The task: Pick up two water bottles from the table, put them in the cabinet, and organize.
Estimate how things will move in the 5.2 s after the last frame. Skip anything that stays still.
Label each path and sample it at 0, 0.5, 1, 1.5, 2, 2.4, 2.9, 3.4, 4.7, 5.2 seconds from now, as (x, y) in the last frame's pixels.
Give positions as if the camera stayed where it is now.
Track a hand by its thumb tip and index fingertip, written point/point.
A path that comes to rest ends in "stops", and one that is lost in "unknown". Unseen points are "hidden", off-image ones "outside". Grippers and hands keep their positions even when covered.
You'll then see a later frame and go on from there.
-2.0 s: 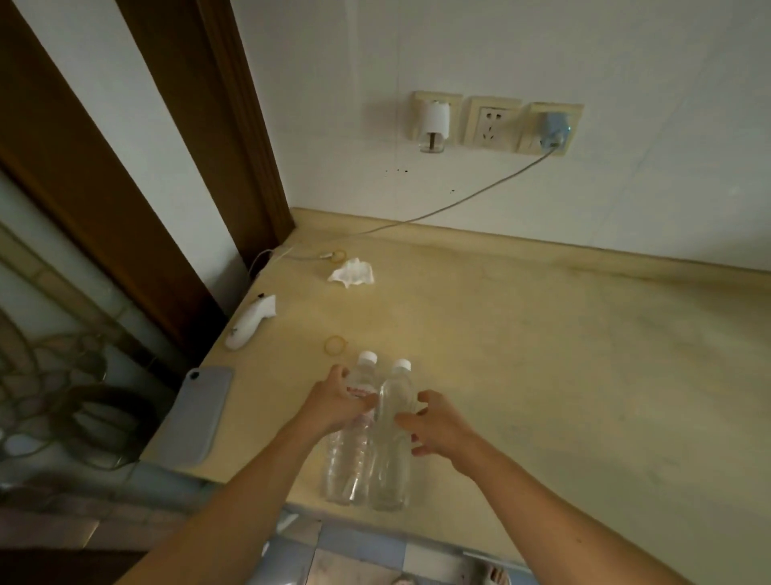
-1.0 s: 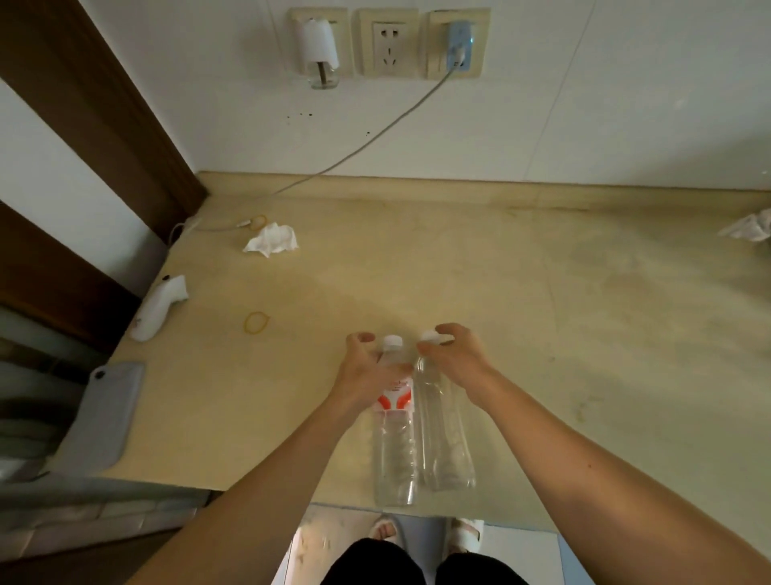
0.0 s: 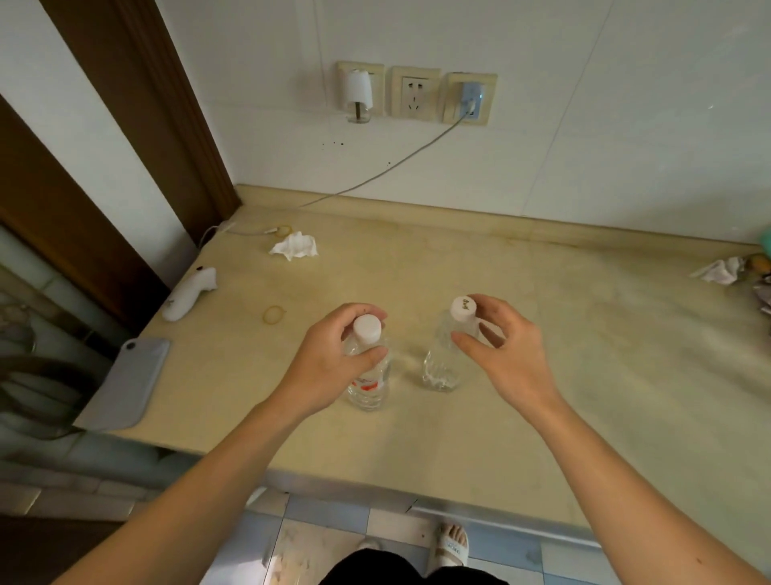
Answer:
white-capped bottle with red and white label: (367, 364) (363, 364) (378, 337) hidden hidden hidden hidden hidden hidden hidden
clear unlabeled bottle with white cap: (449, 346) (450, 347) (464, 330) outside hidden hidden hidden hidden hidden hidden
left hand: (384, 352)/(383, 319) (390, 393)/(362, 337) (408, 363)/(386, 326) outside unknown
right hand: (453, 336)/(463, 302) (439, 376)/(449, 347) (449, 359)/(460, 338) outside unknown

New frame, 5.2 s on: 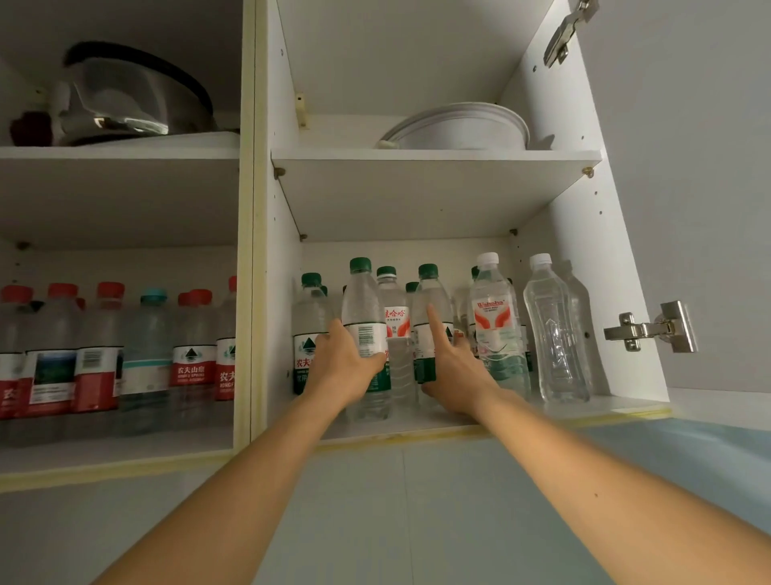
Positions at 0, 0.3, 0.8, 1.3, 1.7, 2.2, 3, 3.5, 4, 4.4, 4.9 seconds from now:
green-capped bottle with green and white label: (432, 338) (441, 335) (483, 333) stops
left hand: (385, 354)/(350, 330) (385, 353)/(351, 330) (384, 354)/(354, 328) (383, 357)/(353, 312) (383, 357)/(345, 284) (381, 357)/(358, 275) (368, 358)/(362, 282) (370, 358)/(362, 282) (369, 287)/(368, 268) (478, 317)/(438, 281) (520, 361)/(453, 283)
right hand: (430, 380)/(431, 299) (447, 385)/(432, 298) (469, 386)/(475, 302) (387, 367)/(387, 323) (371, 344)/(402, 303) (381, 350)/(399, 316) (386, 356)/(401, 318) (383, 357)/(394, 322) (398, 337)/(397, 308) (535, 332)/(532, 295) (537, 351)/(574, 294)

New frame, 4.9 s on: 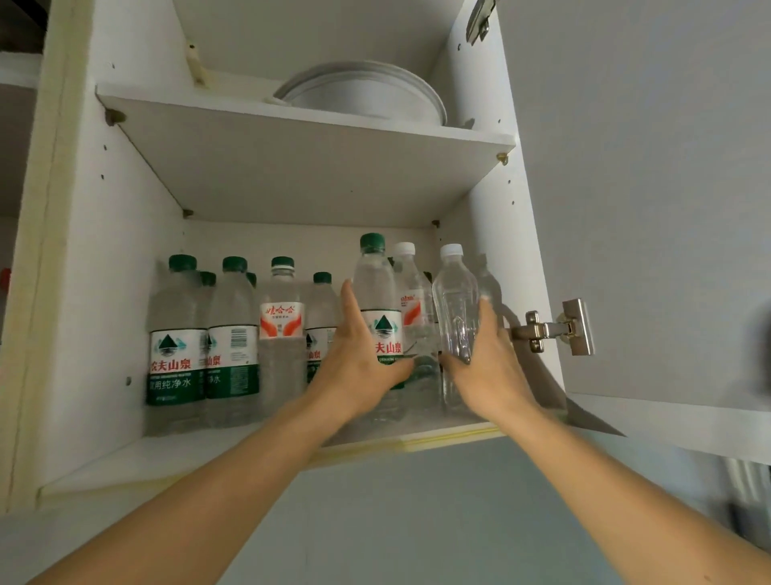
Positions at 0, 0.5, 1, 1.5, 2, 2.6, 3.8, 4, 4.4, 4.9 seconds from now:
white-capped bottle with red and white label: (414, 323) (414, 323) (407, 328) (403, 326) (399, 328) (360, 328) stops
clear unlabeled bottle with white cap: (458, 326) (473, 322) (469, 320) (469, 320) (469, 320) (469, 320) (469, 320) (469, 320) (470, 311) (452, 315)
green-capped bottle with green and white label: (378, 328) (360, 331) (338, 337) (331, 337) (329, 339) (327, 331) stops
green-capped bottle with green and white label: hidden (376, 327) (376, 327) (376, 327) (376, 327) (376, 327) (410, 330) (418, 327) (424, 329) (415, 331)
left hand: (418, 365)/(348, 273) (392, 366)/(325, 284) (363, 356)/(309, 263) (351, 341)/(349, 266) (351, 336)/(341, 273) (384, 353)/(361, 271) (397, 361)/(385, 282) stops
right hand: (441, 353)/(482, 291) (476, 366)/(501, 294) (399, 355)/(420, 308) (391, 366)/(418, 315) (390, 370)/(411, 319) (368, 363)/(373, 344) (421, 352)/(441, 323) (413, 344)/(449, 316) (408, 360)/(467, 292) (401, 359)/(451, 300)

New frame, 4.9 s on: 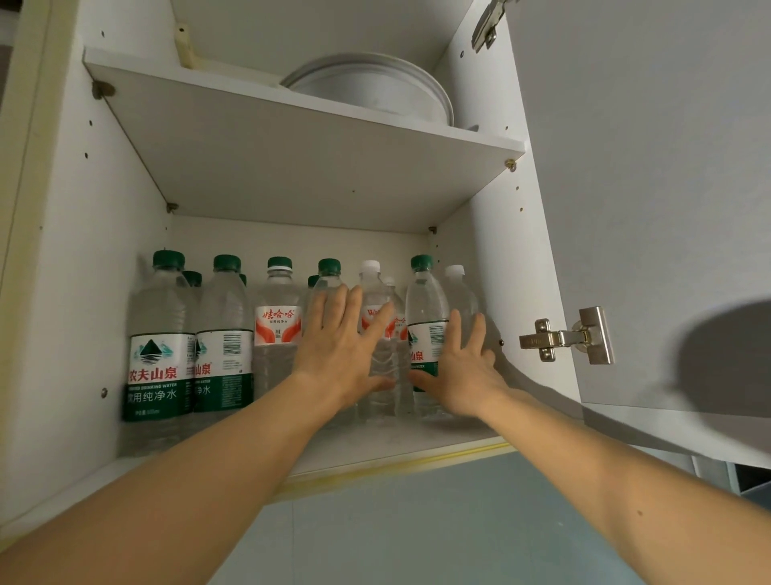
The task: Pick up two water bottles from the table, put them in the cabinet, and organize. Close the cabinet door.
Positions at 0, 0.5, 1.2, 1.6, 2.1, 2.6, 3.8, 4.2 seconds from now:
clear unlabeled bottle with white cap: (461, 321) (459, 328) (458, 335) (452, 334) (449, 337) (455, 334) stops
gray cabinet door: (657, 205) (657, 205) (657, 205) (657, 205) (657, 205) (657, 205) outside hidden
left hand: (400, 373)/(388, 290) (361, 360)/(368, 287) (414, 374)/(420, 303) (432, 378)/(423, 286) (429, 377)/(421, 294) (454, 317)/(438, 264) unknown
right hand: (406, 366)/(457, 306) (440, 389)/(446, 364) (468, 378)/(476, 351) (448, 371)/(472, 345) (444, 371)/(460, 352) (500, 336)/(495, 301) unknown

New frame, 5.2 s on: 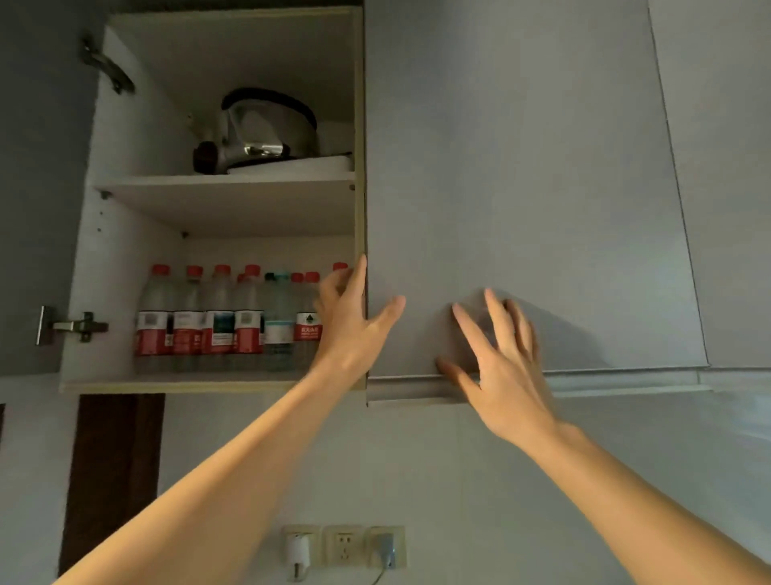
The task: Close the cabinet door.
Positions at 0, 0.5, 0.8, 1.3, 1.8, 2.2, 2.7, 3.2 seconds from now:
gray cabinet door: (524, 181) (514, 219) (483, 184) stops
gray cabinet door: (39, 181) (39, 181) (39, 181) (39, 181) outside outside (220, 178) (207, 194)
left hand: (401, 296)/(364, 253) (402, 317)/(359, 270) (392, 314)/(345, 264) outside unknown
right hand: (445, 362)/(461, 311) (432, 356)/(446, 317) (423, 349)/(441, 315) (125, 345)/(162, 295) outside outside (159, 258)/(199, 177) (333, 305)/(350, 259)

